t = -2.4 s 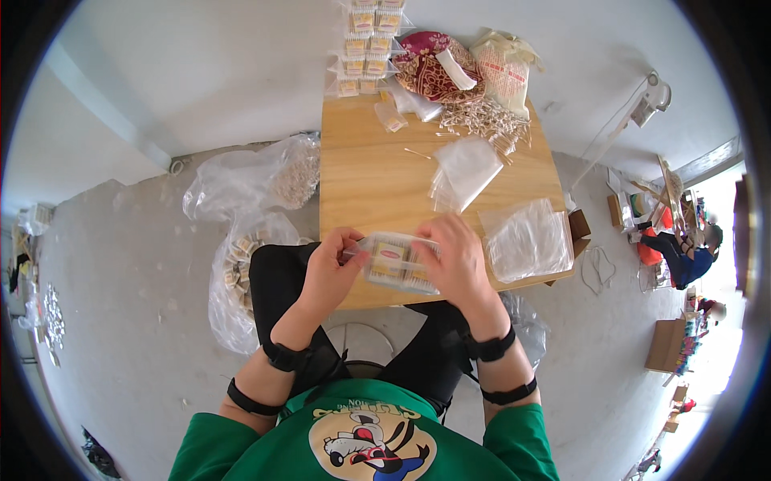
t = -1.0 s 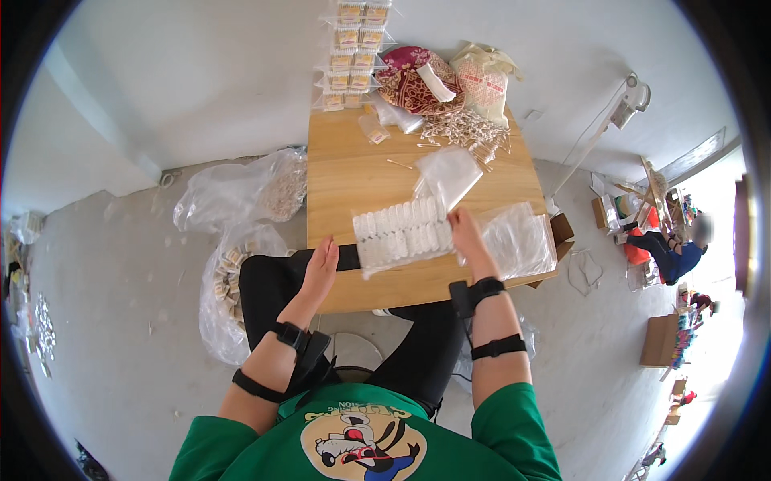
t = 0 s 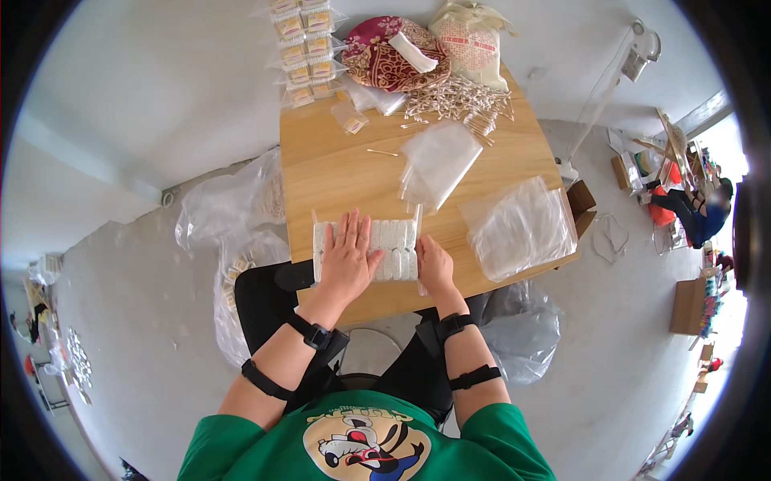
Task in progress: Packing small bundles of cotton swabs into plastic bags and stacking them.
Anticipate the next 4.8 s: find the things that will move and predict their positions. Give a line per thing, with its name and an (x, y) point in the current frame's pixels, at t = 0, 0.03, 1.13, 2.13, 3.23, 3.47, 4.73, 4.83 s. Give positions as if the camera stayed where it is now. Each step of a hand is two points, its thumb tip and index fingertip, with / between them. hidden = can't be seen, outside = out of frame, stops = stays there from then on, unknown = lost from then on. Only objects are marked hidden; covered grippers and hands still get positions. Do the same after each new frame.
clear bag packed with rows of cotton swab bundles: (371, 250) (371, 250) (368, 247) (358, 249) (360, 250) (358, 247) stops
left hand: (382, 246)/(366, 213) (382, 246)/(366, 214) (317, 227)/(298, 208) (311, 236)/(309, 226) (330, 236)/(309, 212) (334, 236)/(314, 211) (360, 234)/(347, 207) (364, 232)/(351, 204)
right hand: (418, 240)/(422, 249) (417, 241)/(422, 250) (418, 225)/(418, 236) (410, 224)/(416, 237) (407, 226)/(414, 238) stops

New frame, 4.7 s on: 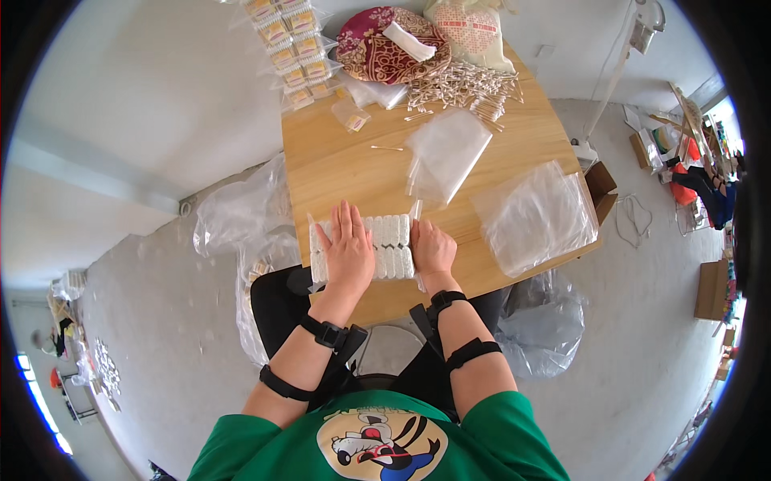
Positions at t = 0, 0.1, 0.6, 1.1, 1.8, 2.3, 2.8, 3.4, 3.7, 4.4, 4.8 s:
clear bag packed with rows of cotton swab bundles: (366, 248) (361, 245) (359, 246) (362, 248) (368, 252) (364, 248) (363, 260) (361, 256) (362, 256) (371, 263) (387, 298)
left hand: (368, 233)/(352, 206) (371, 230)/(355, 203) (383, 229)/(366, 201) (346, 227)/(332, 201) (321, 239)/(318, 226) (322, 240)/(313, 228) (316, 252)/(322, 240) (300, 242)/(316, 223) (307, 243)/(317, 219) (311, 247)/(319, 221) unknown
right hand: (415, 221)/(422, 235) (413, 218)/(421, 230) (412, 218)/(419, 231) (414, 220)/(421, 233) (423, 225)/(429, 235) (433, 222)/(421, 210) (411, 227)/(410, 210) (423, 231)/(414, 211) (418, 238)/(416, 214) (406, 268)/(423, 228) (403, 259)/(419, 216)

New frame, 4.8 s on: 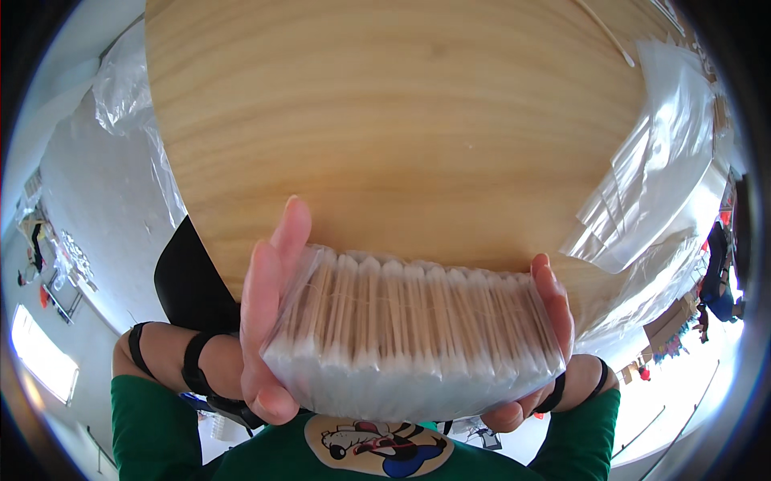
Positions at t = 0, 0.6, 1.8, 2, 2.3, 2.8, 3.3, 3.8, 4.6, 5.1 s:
clear bag packed with rows of cotton swab bundles: (412, 337) (417, 365) (413, 320) (425, 311) (409, 310) outside hidden hidden hidden hidden
right hand: (491, 423)/(562, 272) (507, 369)/(533, 254) (558, 321)/(553, 220) (524, 302)/(556, 230) (489, 295)/(534, 255) (425, 39)/outside unknown

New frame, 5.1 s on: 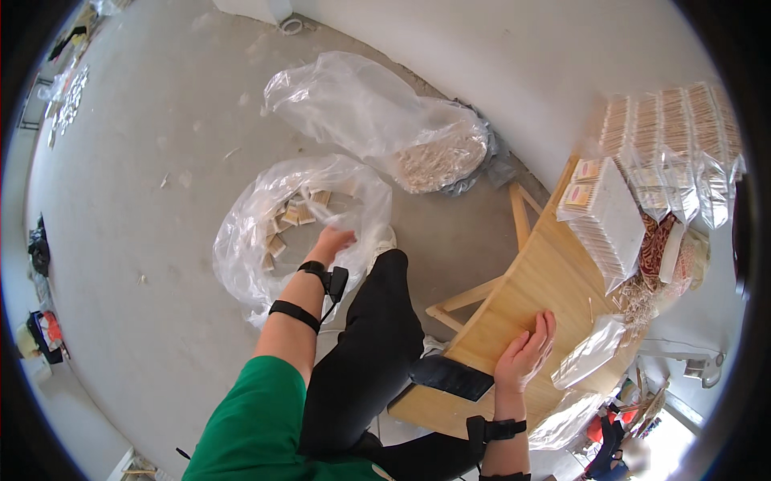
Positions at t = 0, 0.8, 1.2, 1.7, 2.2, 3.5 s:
handful of small cotton swab packets: hidden hidden (277, 242) (277, 242) (274, 240) (292, 236)
left hand: (353, 229)/(349, 223) (280, 210)/(275, 202) (219, 193)/(219, 176) (234, 279)/(231, 280) (266, 257)/(253, 261) (277, 239)/(280, 245)
right hand: (528, 334)/(540, 314) (538, 346)/(552, 327) (543, 347)/(558, 326) (546, 349)/(558, 328) (548, 353)/(563, 330) unknown

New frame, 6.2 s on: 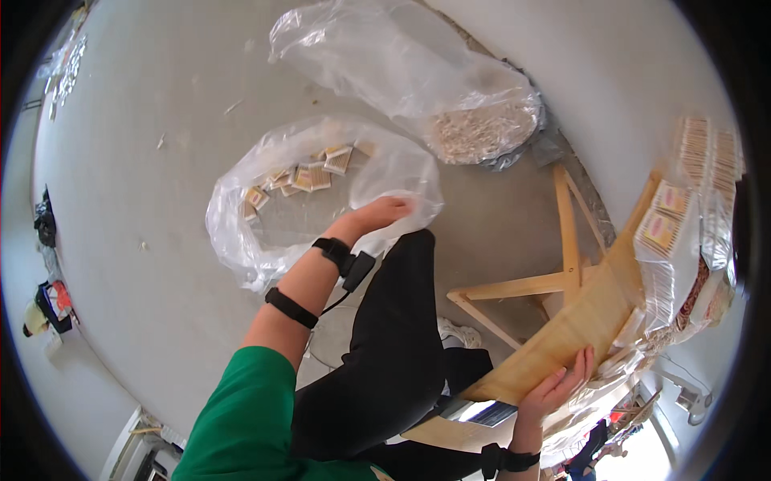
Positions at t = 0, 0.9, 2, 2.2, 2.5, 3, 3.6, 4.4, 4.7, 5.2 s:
large clear plastic sack of swab packets: (323, 198) (288, 192) stops
handful of small cotton swab packets: (310, 177) (268, 174) (241, 181) (248, 195) (312, 186) (610, 304) (606, 322) stops
handful of yellow-labelled cotton swab packets: (339, 158) (339, 158) (339, 158) (339, 158) hidden hidden hidden (256, 132) (294, 133) (300, 124)
left hand: (409, 209)/(408, 207) (279, 173)/(274, 175) (234, 169)/(243, 169) (239, 195)/(247, 190) (277, 196)/(309, 160) (609, 314)/(608, 275) (375, 151)/(382, 163) (265, 138)/(252, 147) (310, 136)/(313, 144) (310, 125)/(306, 116)
right hand: (566, 370)/(582, 351) (560, 369)/(575, 346) (562, 373)/(579, 349) (557, 367)/(576, 347) (544, 359)/(563, 341) (537, 346)/(558, 333) (539, 357)/(541, 360) (543, 368)/(542, 367) (559, 381)/(556, 380) (565, 386)/(560, 388)

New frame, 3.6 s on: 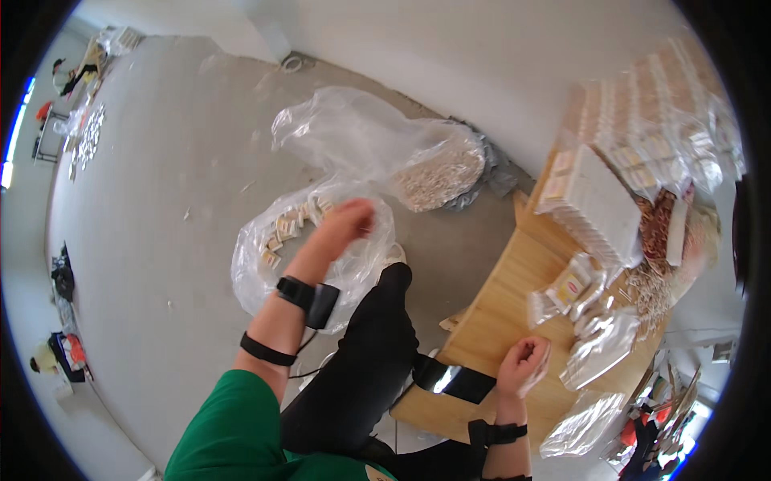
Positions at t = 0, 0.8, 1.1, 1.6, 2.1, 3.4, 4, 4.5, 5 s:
handful of yellow-labelled cotton swab packets: hidden (289, 207) (319, 208) (323, 200) (345, 209) (407, 221) (542, 246) (591, 284) (592, 293)
left hand: (367, 203)/(373, 210) (297, 211)/(287, 220) (332, 209)/(335, 216) (332, 201)/(328, 194) (356, 205)/(343, 203) (405, 226)/(398, 194) (547, 264)/(541, 223) (592, 285)/(579, 245) (323, 249)/(320, 251)
right hand: (524, 343)/(525, 344) (532, 353)/(531, 353) (550, 363)/(548, 362) (560, 367)/(555, 370) (562, 368)/(558, 368) (508, 332)/(513, 331) (504, 330)/(507, 333) (492, 326)/(497, 317) (523, 347)/(520, 342)

